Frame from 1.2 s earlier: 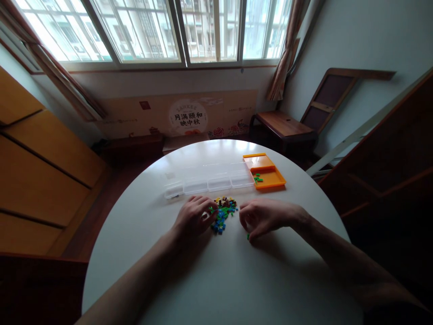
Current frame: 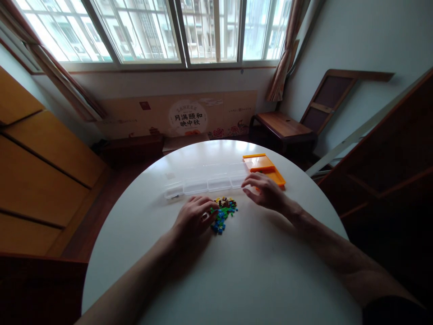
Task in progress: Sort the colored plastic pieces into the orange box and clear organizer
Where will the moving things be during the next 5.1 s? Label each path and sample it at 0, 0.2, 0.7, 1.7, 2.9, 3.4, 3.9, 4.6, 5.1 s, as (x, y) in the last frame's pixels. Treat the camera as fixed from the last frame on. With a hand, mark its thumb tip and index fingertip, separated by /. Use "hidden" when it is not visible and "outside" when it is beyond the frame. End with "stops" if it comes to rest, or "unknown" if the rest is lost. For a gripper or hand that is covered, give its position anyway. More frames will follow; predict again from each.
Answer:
small green plastic piece: hidden hidden hidden hidden hidden (226, 212) (235, 199) (253, 178) hidden
left hand: (218, 212)/(218, 212) (219, 211)/(220, 211) (219, 212)/(221, 212) (225, 216)/(227, 216) (223, 217)/(222, 216) (222, 217)/(222, 215) (211, 212)/(213, 209) stops
right hand: (245, 190)/(243, 190) (232, 212)/(227, 209) (229, 215)/(226, 213) (232, 209)/(231, 208) (240, 198)/(237, 199) (229, 216)/(227, 215) (237, 201)/(236, 202) (256, 179)/(253, 179) (246, 187)/(244, 190)

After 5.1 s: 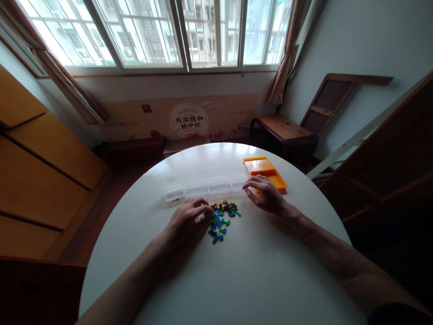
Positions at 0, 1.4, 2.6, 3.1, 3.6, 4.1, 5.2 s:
small green plastic piece: hidden (227, 208) (258, 180) hidden hidden hidden hidden
small green plastic piece: hidden hidden hidden hidden hidden (228, 211) (260, 180)
left hand: (210, 214)/(213, 215) (223, 208)/(221, 208) (199, 213)/(202, 212) (200, 220)/(202, 219) (206, 208)/(207, 210) (226, 211)/(225, 215) (203, 214)/(204, 213)
right hand: (247, 190)/(244, 192) (228, 217)/(231, 210) (259, 180)/(261, 182) (255, 181)/(257, 185) (244, 193)/(245, 196) (229, 215)/(229, 211) (260, 182)/(262, 183)

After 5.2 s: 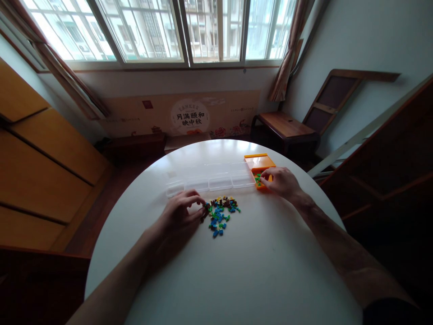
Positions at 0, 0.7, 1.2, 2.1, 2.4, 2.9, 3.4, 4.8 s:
small green plastic piece: hidden hidden hidden (227, 207) (251, 178) (260, 176) hidden hidden
left hand: (204, 209)/(205, 208) (203, 205)/(205, 207) (214, 204)/(214, 206) (224, 209)/(223, 211) (214, 213)/(212, 216) (212, 227)/(211, 226) (213, 209)/(213, 211) (216, 206)/(219, 205)
right hand: (261, 178)/(263, 179) (253, 180)/(256, 185) (233, 204)/(235, 206) (232, 207)/(231, 210) (255, 179)/(254, 182) (261, 176)/(263, 178) (248, 185)/(250, 191) (241, 193)/(242, 196)

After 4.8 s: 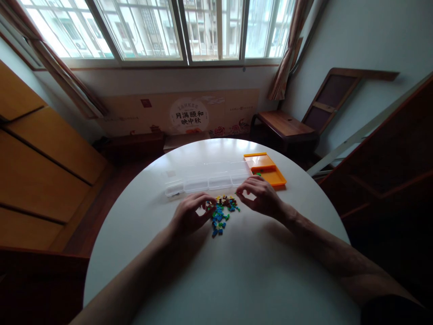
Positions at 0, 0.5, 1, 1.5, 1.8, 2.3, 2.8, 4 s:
small green plastic piece: (237, 193) (256, 178) hidden hidden hidden hidden hidden hidden
small green plastic piece: hidden hidden hidden (223, 210) (225, 209) (225, 206) (245, 183) hidden
left hand: (214, 207)/(217, 206) (208, 213)/(213, 209) (209, 206)/(212, 207) (224, 212)/(221, 212) (222, 211)/(222, 210) (222, 210)/(223, 209) (211, 204)/(212, 205) (209, 205)/(210, 206)
right hand: (239, 194)/(239, 196) (257, 177)/(258, 177) (253, 178)/(252, 180) (226, 217)/(226, 214) (227, 212)/(228, 210) (228, 208)/(228, 209) (249, 184)/(250, 187) (243, 200)/(243, 203)

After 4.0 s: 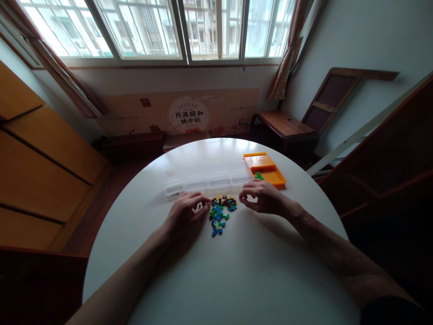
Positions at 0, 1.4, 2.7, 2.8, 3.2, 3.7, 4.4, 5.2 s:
small green plastic piece: hidden hidden hidden hidden (234, 198) (257, 177) hidden hidden
small green plastic piece: hidden hidden hidden hidden hidden hidden (212, 207) (224, 206)
left hand: (208, 204)/(210, 206) (209, 204)/(211, 205) (208, 204)/(210, 205) (208, 205)/(210, 205) (208, 204)/(211, 205) (208, 209)/(211, 211) (211, 208)/(211, 210) (221, 208)/(221, 209)
right hand: (243, 199)/(243, 202) (236, 208)/(236, 208) (238, 210)/(235, 210) (238, 210)/(235, 211) (235, 201)/(235, 203) (261, 176)/(259, 176) (247, 184)/(248, 185) (228, 209)/(227, 210)

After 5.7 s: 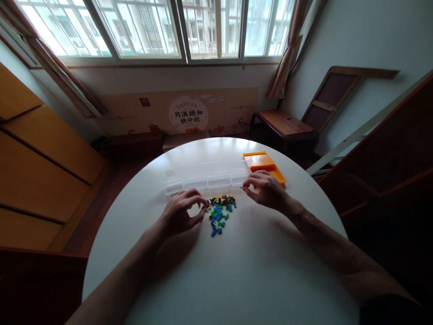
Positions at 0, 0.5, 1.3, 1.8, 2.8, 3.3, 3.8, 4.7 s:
small green plastic piece: (242, 187) (256, 179) hidden hidden hidden hidden hidden hidden
left hand: (204, 209)/(207, 207) (202, 211)/(204, 210) (206, 203)/(206, 206) (192, 188)/(192, 189) (182, 187)/(182, 188) (183, 188)/(182, 189) (192, 190)/(193, 191) (222, 212)/(220, 212)
right hand: (245, 187)/(245, 191) (257, 179)/(259, 181) (256, 180)/(256, 181) (252, 180)/(249, 177) (252, 182)/(251, 183) (252, 183)/(251, 183) (250, 179)/(250, 177) (225, 212)/(227, 210)

